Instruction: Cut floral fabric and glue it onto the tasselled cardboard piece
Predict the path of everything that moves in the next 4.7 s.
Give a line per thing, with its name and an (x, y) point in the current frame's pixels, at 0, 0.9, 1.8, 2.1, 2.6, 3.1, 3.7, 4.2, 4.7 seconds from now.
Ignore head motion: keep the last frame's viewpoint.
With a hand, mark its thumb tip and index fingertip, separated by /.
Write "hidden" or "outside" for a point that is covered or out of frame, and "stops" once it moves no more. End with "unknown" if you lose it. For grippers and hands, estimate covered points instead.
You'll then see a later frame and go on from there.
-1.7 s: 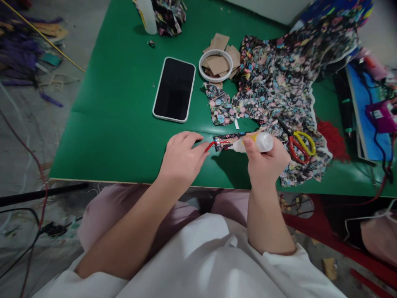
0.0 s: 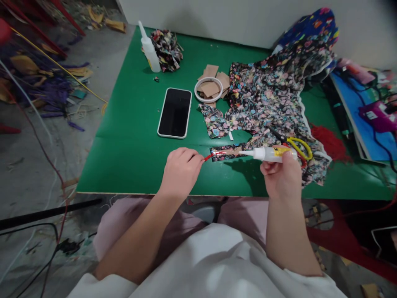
small glue bottle with yellow label: (271, 154) (294, 148) (283, 145) (280, 158) (278, 158) (282, 159) (282, 159) (282, 159) (254, 110)
cardboard strip with red tassel: (225, 153) (236, 151) (249, 153) (252, 155) (247, 159) (249, 160) (253, 159) stops
left hand: (203, 160)/(203, 161) (210, 158)/(206, 153) (211, 157)/(209, 158) (210, 153)/(208, 153) (206, 154)/(204, 154) (212, 159)/(216, 155) (208, 160)/(209, 158) (214, 140)/(214, 136) (214, 119)/(212, 119)
right hand: (288, 150)/(275, 149) (292, 158)/(286, 148) (267, 152)/(273, 143) (265, 163)/(273, 152) (266, 163)/(278, 147) (280, 182)/(300, 170) (254, 181)/(252, 173) (271, 170)/(290, 160) (243, 118)/(248, 110)

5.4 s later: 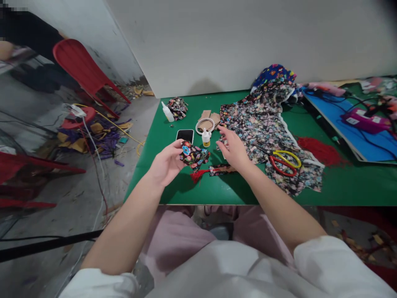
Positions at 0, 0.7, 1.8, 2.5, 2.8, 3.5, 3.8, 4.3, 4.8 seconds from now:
small cut piece of floral fabric: (194, 155) (222, 202) (228, 167) (227, 167) (234, 167) (234, 166) (234, 166) (234, 166) (216, 173)
left hand: (183, 150)/(188, 146) (212, 190)/(204, 182) (214, 163)/(215, 158) (208, 162)/(207, 154) (236, 183)/(229, 164) (242, 187)/(231, 162) (235, 187)/(229, 165) (209, 174)/(207, 165) (208, 169)/(208, 170)
right hand: (213, 144)/(213, 130) (233, 196)/(234, 198) (240, 164)/(240, 166) (246, 164)/(247, 164) (251, 166)/(248, 162) (247, 167)/(239, 158) (227, 185)/(228, 165) (232, 181)/(229, 164) (220, 178)/(217, 165)

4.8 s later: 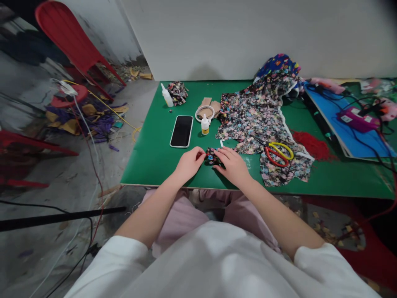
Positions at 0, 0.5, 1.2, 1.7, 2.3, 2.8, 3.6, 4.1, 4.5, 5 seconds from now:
cardboard strip with red tassel: (211, 157) (209, 151) (209, 168) (185, 183) (197, 188) (210, 196) (201, 165) (192, 164) stops
small cut piece of floral fabric: (212, 157) (212, 151) (207, 170) (184, 184) (197, 189) (212, 196) (202, 165) (193, 164) stops
left hand: (205, 155)/(205, 156) (204, 146)/(204, 148) (188, 162)/(193, 149) (176, 194)/(177, 162) (182, 194)/(184, 172) (202, 198)/(200, 203) (178, 169)/(180, 165) (197, 183)/(198, 172) stops
right hand: (216, 164)/(213, 152) (221, 155)/(217, 149) (218, 168)/(223, 171) (194, 179)/(195, 172) (202, 185)/(201, 180) (221, 192)/(221, 190) (216, 156)/(216, 154) (197, 168)/(197, 168) stops

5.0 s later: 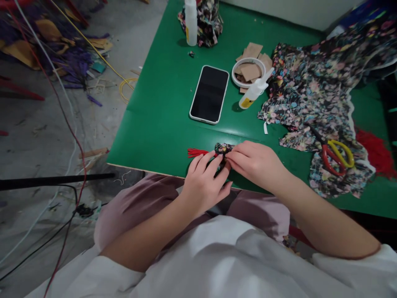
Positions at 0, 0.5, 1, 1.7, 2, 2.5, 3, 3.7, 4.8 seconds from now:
left hand: (228, 181)/(231, 165) (228, 182)/(232, 165) (229, 182)/(231, 165) (228, 182)/(232, 164) (228, 181)/(229, 166) (227, 180)/(228, 166) (227, 178)/(231, 162) (223, 174)/(229, 166) (229, 163)/(234, 143)
right hand: (232, 159)/(229, 159) (230, 154)/(232, 155) (227, 157)/(230, 158) (234, 151)/(234, 153) (231, 159)/(230, 158) (230, 158)/(232, 159) (256, 167)/(253, 168) (233, 162)/(229, 159) (294, 139)/(287, 137)

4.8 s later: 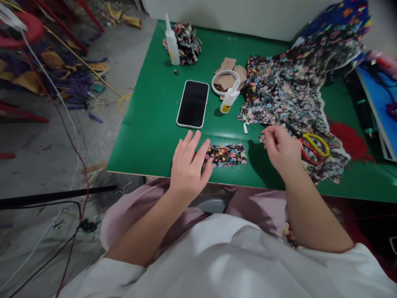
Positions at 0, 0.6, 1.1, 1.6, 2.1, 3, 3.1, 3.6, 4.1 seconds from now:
left hand: (211, 161)/(212, 143) (244, 136)/(242, 133) (229, 141)/(228, 139) (222, 157)/(222, 150) (222, 158)/(224, 148) (225, 173)/(226, 152) (224, 173)/(227, 152) (194, 160)/(192, 155) (183, 154)/(176, 147)
right hand: (268, 135)/(263, 135) (293, 176)/(285, 181) (283, 167)/(274, 162) (225, 158)/(221, 155) (228, 158)/(221, 154) (229, 176)/(226, 153) (229, 177)/(227, 153) (229, 179)/(228, 152) (229, 180)/(231, 151)

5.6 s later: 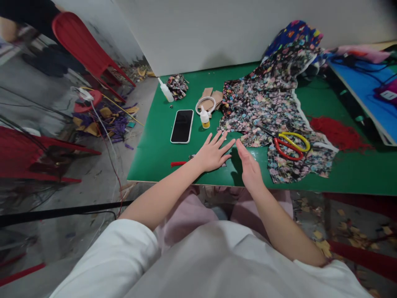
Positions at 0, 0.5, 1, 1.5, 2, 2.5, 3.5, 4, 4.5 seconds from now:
left hand: (231, 156)/(235, 141) (233, 159)/(235, 141) (213, 160)/(212, 143) (192, 122)/(181, 111) (172, 132)/(167, 123) (174, 129)/(172, 120) (193, 169)/(189, 156) (177, 166)/(178, 163) (176, 168)/(177, 162)
right hand: (243, 155)/(236, 140) (241, 154)/(233, 141) (242, 153)/(234, 142) (240, 152)/(233, 143) (204, 166)/(203, 153) (187, 180)/(188, 156) (203, 179)/(206, 157) (178, 153)/(170, 141) (172, 155)/(162, 146)

